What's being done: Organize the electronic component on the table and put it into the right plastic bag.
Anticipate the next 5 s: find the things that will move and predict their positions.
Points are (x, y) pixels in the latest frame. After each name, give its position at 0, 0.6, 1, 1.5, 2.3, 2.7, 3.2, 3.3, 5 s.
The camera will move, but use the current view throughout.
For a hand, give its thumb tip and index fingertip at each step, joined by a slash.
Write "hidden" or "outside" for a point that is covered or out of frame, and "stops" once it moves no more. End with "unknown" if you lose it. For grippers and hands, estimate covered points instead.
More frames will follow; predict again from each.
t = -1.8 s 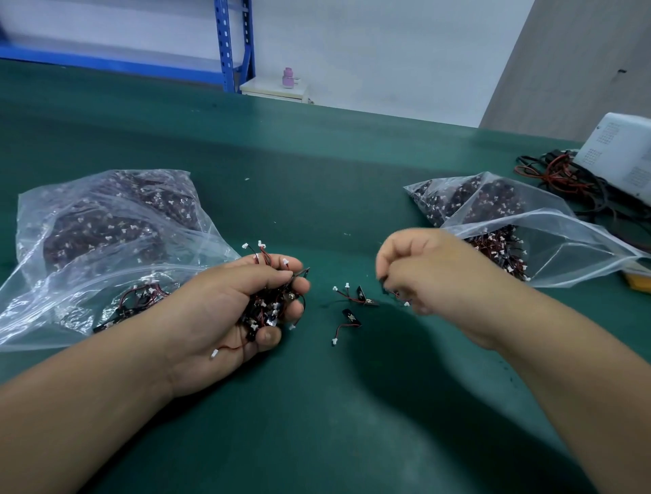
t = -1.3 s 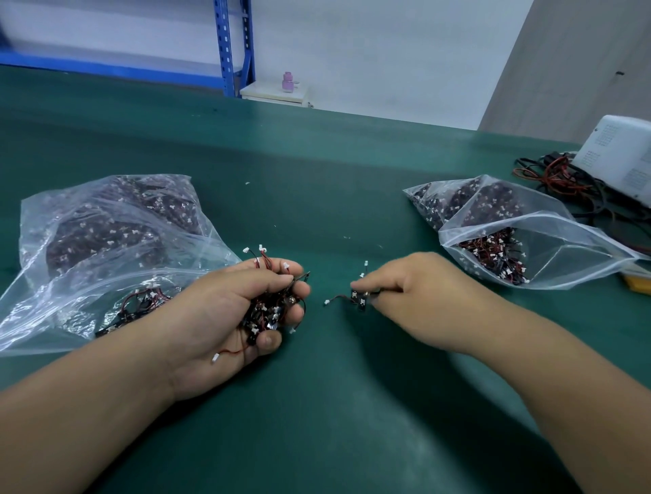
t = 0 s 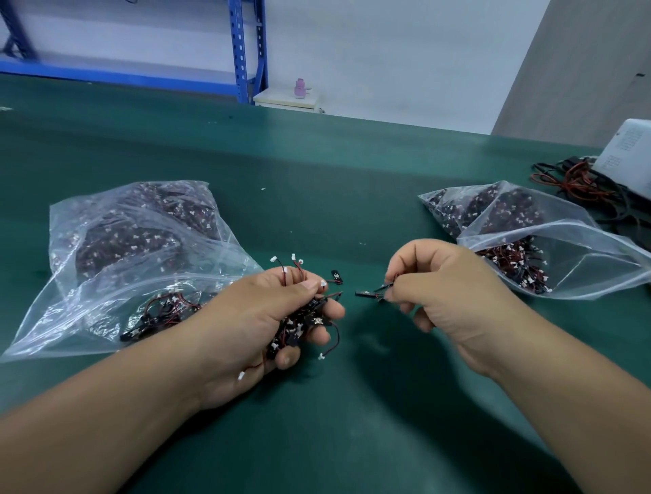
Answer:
bunch of small black components with red wires: (297, 322) (293, 326) (295, 329) (298, 326) (297, 331) (297, 332) (307, 331) (307, 329) (274, 310)
left hand: (316, 283)/(317, 290) (307, 309)/(332, 294) (323, 309)/(337, 294) (324, 299)/(326, 286) (327, 305)/(327, 291) (328, 308)/(326, 294) (340, 294)/(326, 297) (334, 287)/(324, 297) (307, 273)/(297, 278)
right hand: (385, 298)/(386, 284) (374, 308)/(373, 303) (342, 298)/(353, 314) (409, 255)/(406, 263) (375, 257)/(378, 275) (377, 270)/(378, 285) (337, 324)/(328, 316) (337, 322)/(330, 320) unknown

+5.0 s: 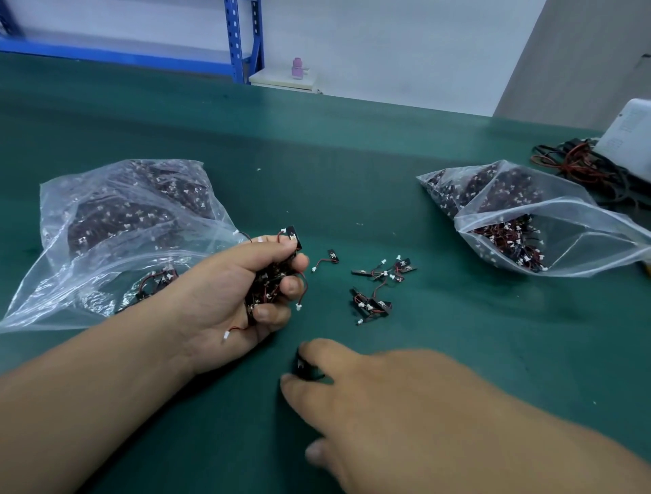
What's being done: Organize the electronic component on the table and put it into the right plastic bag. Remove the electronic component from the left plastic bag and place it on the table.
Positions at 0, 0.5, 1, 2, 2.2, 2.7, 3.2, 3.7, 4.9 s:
bunch of small black components with red wires: (269, 285) (269, 286) (269, 287) (268, 280) (270, 282) (275, 290) (276, 294) (298, 300) (294, 297)
small cluster of black wired components: (376, 290) (376, 290) (367, 310) (331, 257) (355, 261) (520, 244) hidden hidden hidden
left hand: (302, 249)/(291, 253) (302, 251)/(293, 255) (303, 252)/(294, 255) (300, 245)/(291, 251) (303, 248)/(291, 253) (312, 258)/(301, 260) (305, 280)/(308, 262) (324, 278)/(319, 271) (309, 291)/(318, 264)

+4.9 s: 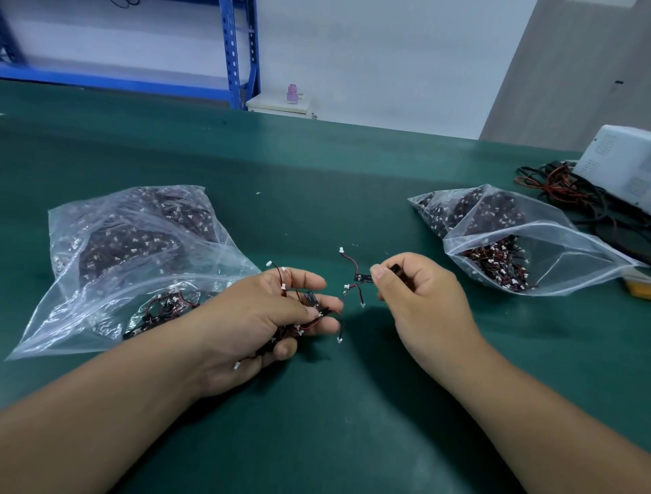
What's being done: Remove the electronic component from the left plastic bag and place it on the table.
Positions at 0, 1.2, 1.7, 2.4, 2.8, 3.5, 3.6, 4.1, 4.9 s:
bunch of small black components with red wires: (295, 318) (283, 320) (283, 318) (278, 320) (274, 315) (288, 318) (287, 318) (287, 300) (286, 308)
small cluster of black wired components: (360, 279) (359, 308) stops
left hand: (309, 312)/(317, 285) (317, 287)/(314, 284) (317, 272)/(314, 284) (317, 286)/(314, 284) (306, 293)/(311, 274) (331, 295)/(342, 292) (330, 294)/(341, 293) (302, 291)/(313, 297) (317, 309)/(312, 312)
right hand: (376, 266)/(377, 286) (380, 278)/(396, 299) (371, 277)/(389, 296) (388, 280)/(389, 278) (403, 309)/(370, 289) (344, 293)/(350, 314) (348, 295)/(352, 302) (377, 277)/(378, 286) (391, 255)/(378, 291)

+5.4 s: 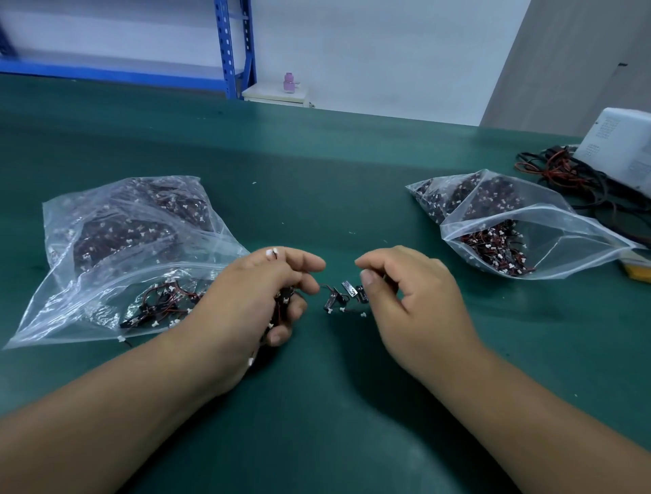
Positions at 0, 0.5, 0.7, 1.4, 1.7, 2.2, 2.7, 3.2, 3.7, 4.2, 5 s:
bunch of small black components with red wires: (281, 300) (288, 295) (296, 307) (306, 315) (305, 325) (282, 302) (284, 301) (284, 304) (294, 335) (302, 332) (294, 322)
left hand: (294, 277)/(319, 267) (285, 242)/(320, 247) (285, 234)/(336, 264) (326, 285)/(348, 294) (333, 314)/(335, 298) (297, 257)/(303, 274) (307, 270)/(308, 276) (303, 267)/(304, 273) (324, 368)/(316, 341) (322, 344)/(324, 329) (302, 332)/(310, 329)
right hand: (368, 271)/(360, 273) (287, 326)/(276, 284) (297, 318)/(277, 302) (340, 279)/(343, 277) (347, 278)/(351, 269) (354, 281)/(355, 294) (357, 324)/(350, 320) (337, 361)/(344, 364) (358, 346)/(335, 345) (331, 348)/(328, 350) (368, 319)/(372, 334)

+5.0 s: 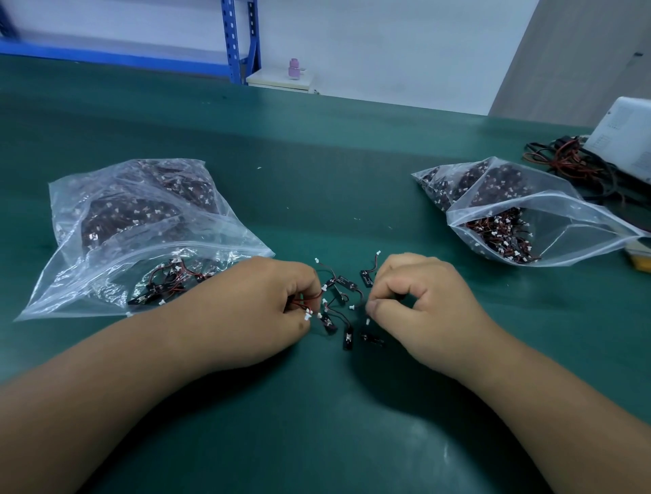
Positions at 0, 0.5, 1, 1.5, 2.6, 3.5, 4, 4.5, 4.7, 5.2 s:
bunch of small black components with red wires: (299, 303) (299, 265) (312, 283) (311, 281) (298, 274) (296, 271) (294, 270) (294, 270) (294, 270) (292, 264)
small cluster of black wired components: (344, 306) (344, 306) (344, 306) (344, 306) (344, 306) (344, 306) (344, 306) (344, 306) (344, 306) (347, 321)
left hand: (306, 313)/(315, 310) (297, 280)/(324, 266) (325, 281)/(339, 289) (332, 289)/(343, 281) (318, 276)/(333, 268) (314, 272)/(329, 261) (311, 271)/(330, 261) (310, 270)/(329, 261) (312, 271)/(329, 261) (308, 264)/(325, 262)
right hand: (373, 301)/(376, 316) (400, 270)/(390, 268) (334, 274)/(334, 260) (362, 271)/(360, 274) (395, 314)/(391, 296) (402, 263)/(401, 261) (427, 234)/(393, 258) (413, 257)/(373, 262) (410, 255)/(373, 260) (307, 383)/(307, 259)

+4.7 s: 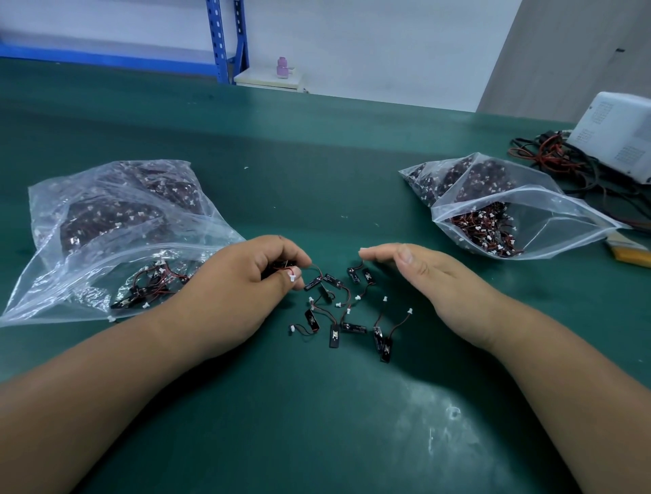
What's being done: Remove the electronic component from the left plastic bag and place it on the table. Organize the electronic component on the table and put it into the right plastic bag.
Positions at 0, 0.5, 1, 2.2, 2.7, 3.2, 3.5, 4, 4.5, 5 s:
bunch of small black components with red wires: (279, 269) (277, 263) (280, 267) (289, 279) (287, 282) (290, 281) (291, 281) (294, 279) (301, 290) (300, 284)
small cluster of black wired components: (347, 308) (329, 320) (382, 281) (419, 307) hidden hidden hidden hidden hidden hidden
left hand: (298, 269)/(314, 259) (293, 262)/(310, 260) (296, 266)/(313, 259) (307, 278)/(321, 265) (305, 280)/(323, 269) (307, 281)/(323, 267) (307, 277)/(327, 278) (297, 294)/(337, 254) (313, 302)/(342, 255) (325, 286)/(342, 255)
right hand: (393, 251)/(358, 257) (293, 381)/(292, 258) (371, 278)/(406, 291) (397, 331)/(411, 295) (416, 284)/(459, 302) (476, 209)/(513, 245) (472, 180)/(494, 201) (294, 297)/(295, 260) (334, 286)/(330, 294) (309, 310)/(305, 277)

